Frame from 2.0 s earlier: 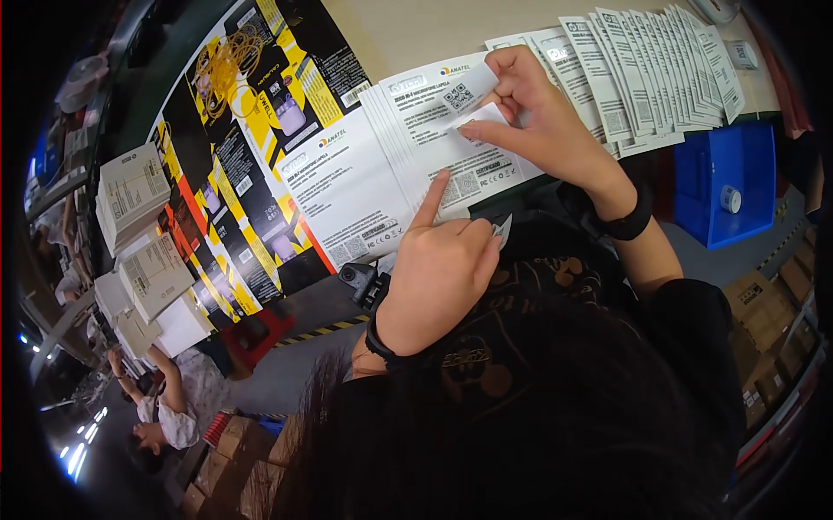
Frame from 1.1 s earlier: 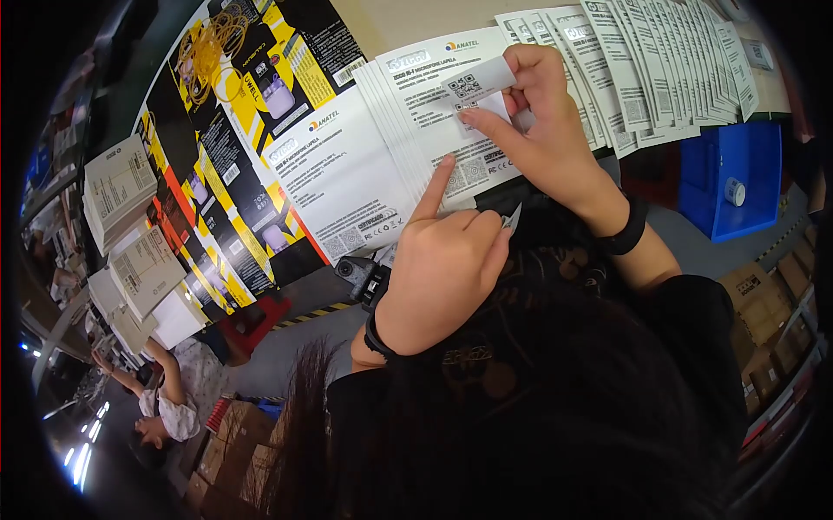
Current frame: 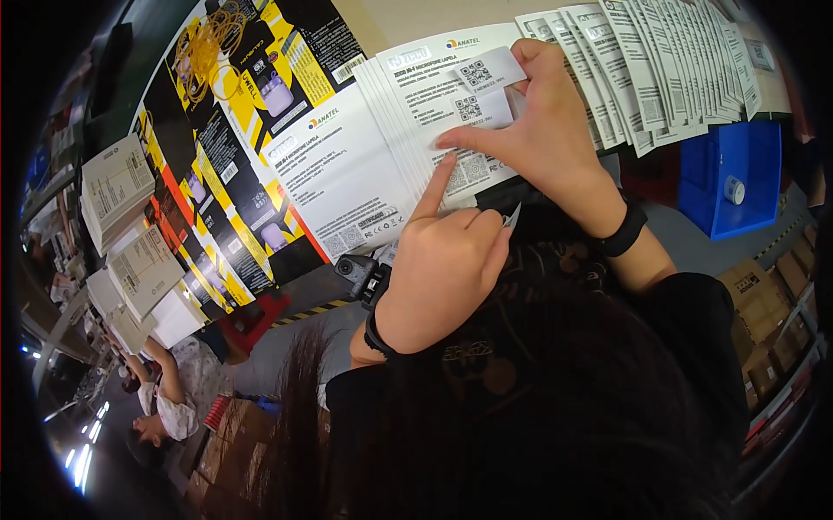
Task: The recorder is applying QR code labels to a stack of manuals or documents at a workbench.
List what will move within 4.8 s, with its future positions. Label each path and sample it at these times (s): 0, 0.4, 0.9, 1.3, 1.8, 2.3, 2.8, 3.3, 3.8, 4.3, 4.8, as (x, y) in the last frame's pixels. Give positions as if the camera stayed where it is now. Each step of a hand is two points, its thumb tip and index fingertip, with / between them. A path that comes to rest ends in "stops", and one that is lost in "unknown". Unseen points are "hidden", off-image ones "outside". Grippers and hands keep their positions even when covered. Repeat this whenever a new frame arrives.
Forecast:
QR code label: (488, 70) (487, 55) (495, 45) (453, 80) (487, 83) (516, 87) (492, 103) (486, 106) (489, 101) hidden hidden
white label backing strip: (513, 218) (512, 217) (514, 220) (495, 223) (500, 223) (505, 222) (504, 225) (503, 226) (501, 227) stops
white printed card: (457, 118) (457, 118) (457, 118) (481, 90) (503, 82) (524, 39) (524, 39) (524, 39) (524, 39) (524, 39) hidden
white printed card: hidden hidden hidden hidden (470, 109) (470, 109) (470, 109) (470, 109) (470, 109) (472, 99) (508, 79)
right hand: (449, 133)/(510, 50) (472, 81)/(514, 43) (495, 90)/(521, 44) (480, 183)/(442, 106) (488, 195)/(461, 104) (535, 92)/(531, 69) (510, 96)/(511, 95) (489, 108)/(515, 100) (473, 102)/(525, 76) (476, 149)/(449, 106) (494, 176)/(482, 94)

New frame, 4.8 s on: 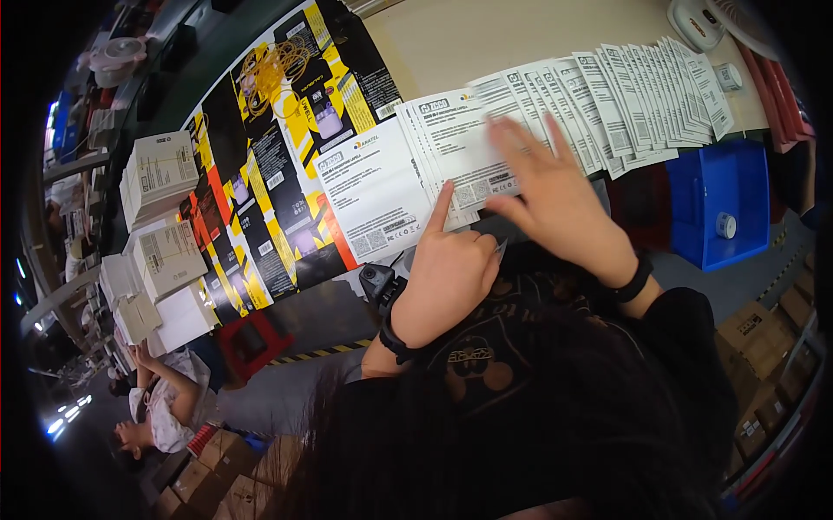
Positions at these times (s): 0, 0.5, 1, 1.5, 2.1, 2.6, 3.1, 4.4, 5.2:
QR code label: hidden (490, 216) (467, 128) (500, 109) (562, 68) (513, 68) (510, 75) (493, 145) (483, 148)
QR code label: hidden hidden hidden (482, 212) (525, 158) (491, 145) (489, 149) hidden hidden
white label backing strip: (500, 251) (477, 235) (473, 231) (484, 231) (507, 233) (514, 249) (515, 250) (508, 255) (507, 255)
left hand: (493, 254)/(481, 258) (475, 227)/(465, 238) (443, 216)/(448, 223) (481, 220)/(476, 189) (502, 237)/(486, 231) (504, 252)/(486, 257) (503, 253)/(485, 258) (495, 257)/(474, 269) (496, 258)/(479, 266)
right hand: (495, 198)/(486, 132) (521, 210)/(505, 191) (504, 238)/(491, 135) (506, 221)/(517, 118) (541, 149)/(567, 75) (506, 131)/(529, 76) (503, 134)/(526, 80) (511, 133)/(507, 123) (491, 136)/(494, 135)

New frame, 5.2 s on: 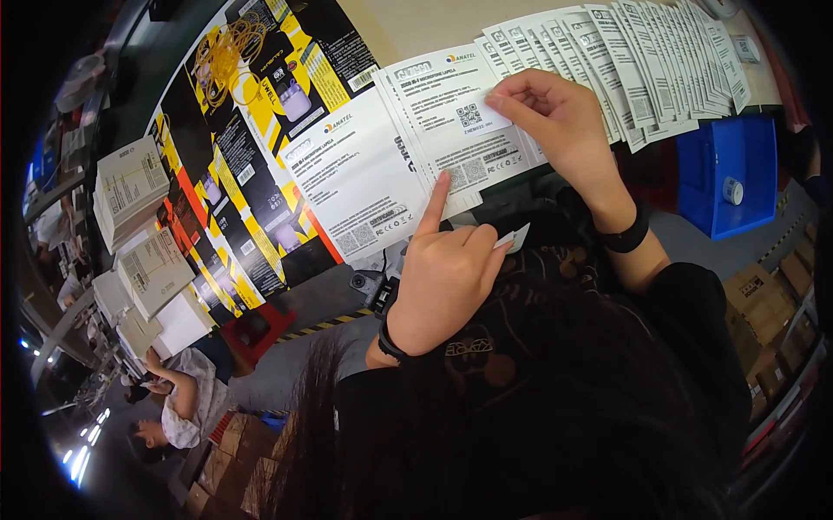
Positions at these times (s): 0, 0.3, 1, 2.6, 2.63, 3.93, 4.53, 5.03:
QR code label: hidden hidden hidden (534, 181) (538, 163) (469, 117) (464, 113) hidden
white label backing strip: (514, 238) (514, 238) (516, 245) (499, 228) (506, 222) (512, 241) (496, 242) (482, 230)
white printed card: (461, 121) (461, 121) (462, 116) (499, 96) (499, 96) (499, 96) (499, 96) hidden
white printed card: hidden hidden hidden (451, 121) (451, 121) (451, 121) (450, 121) (489, 92)
left hand: (501, 241)/(482, 252) (501, 241)/(482, 252) (500, 245)/(479, 258) (496, 228)/(483, 234) (496, 228)/(484, 234) (495, 233)/(492, 237) (501, 231)/(497, 237) (466, 229)/(469, 231)
right hand: (490, 102)/(493, 99) (469, 119)/(503, 97) (463, 149)/(450, 104) (546, 165)/(542, 160) (549, 149)/(545, 145) (475, 114)/(514, 86) (446, 178)/(417, 124) (535, 216)/(506, 167)

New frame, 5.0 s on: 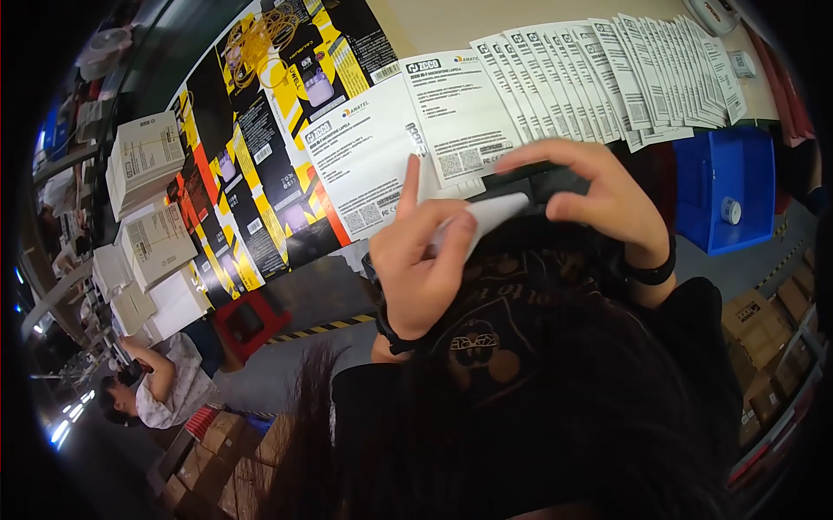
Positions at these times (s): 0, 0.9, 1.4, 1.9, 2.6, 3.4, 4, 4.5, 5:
QR code label: hidden (471, 198) (474, 97) (488, 110) (496, 33) (489, 38) (464, 33) (484, 40) (535, 33)
QR code label: hidden hidden (487, 189) (489, 192) (482, 112) (479, 116) (476, 115) hidden hidden
white label backing strip: (485, 216) (486, 220) (460, 206) (485, 212) (504, 213) (504, 214) (503, 224) (470, 237) (395, 229)
white printed card: (461, 116) (461, 116) (461, 116) (461, 116) (461, 116) (461, 116) (461, 116) (492, 109) (495, 110)
left hand: (471, 213)/(474, 217) (485, 202)/(473, 186) (471, 184)/(455, 175) (491, 199)/(477, 196) (502, 215)/(482, 220) (501, 217)/(483, 222) (494, 227)/(475, 235) (463, 238)/(445, 245) (394, 230)/(378, 236)
right hand: (536, 204)/(511, 158) (507, 191)/(503, 177) (510, 194)/(498, 109) (512, 180)/(510, 94) (493, 104)/(502, 40) (488, 110)/(505, 46) (490, 104)/(497, 49) (485, 157)/(471, 86) (529, 122)/(528, 54)

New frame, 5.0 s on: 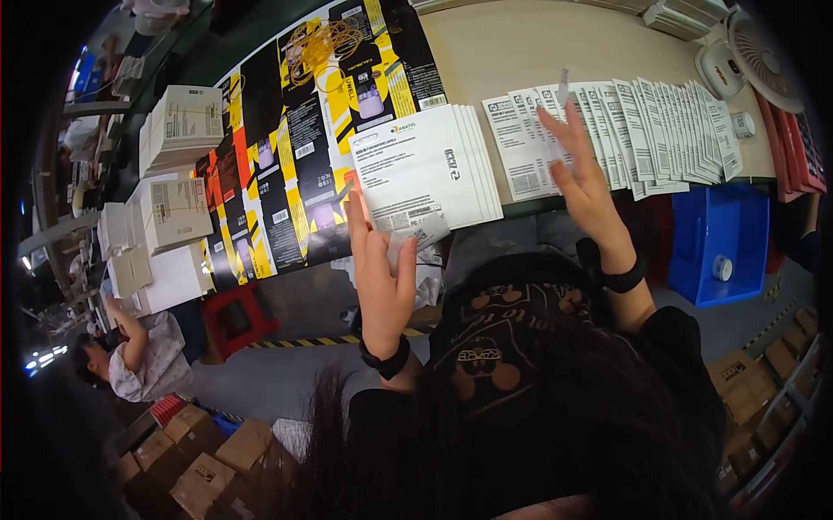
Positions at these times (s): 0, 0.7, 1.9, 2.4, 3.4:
QR code label: (564, 87) (562, 137) (498, 158) (494, 151) (505, 121)
white label backing strip: (418, 238) (506, 225) (491, 233) (493, 232) (500, 235)
white printed card: (407, 174) (492, 151) (488, 155) (495, 144) (507, 123)
stack of white printed cards: (474, 166) (422, 169) stops
left hand: (417, 239)/(401, 242) (490, 229)/(477, 234) (476, 239)/(465, 240) (477, 238)/(467, 240) (484, 243)/(472, 247)
right hand: (548, 162)/(555, 104) (582, 144)/(578, 125) (504, 143)/(531, 123) (549, 132)/(565, 104) (571, 130)/(575, 101)

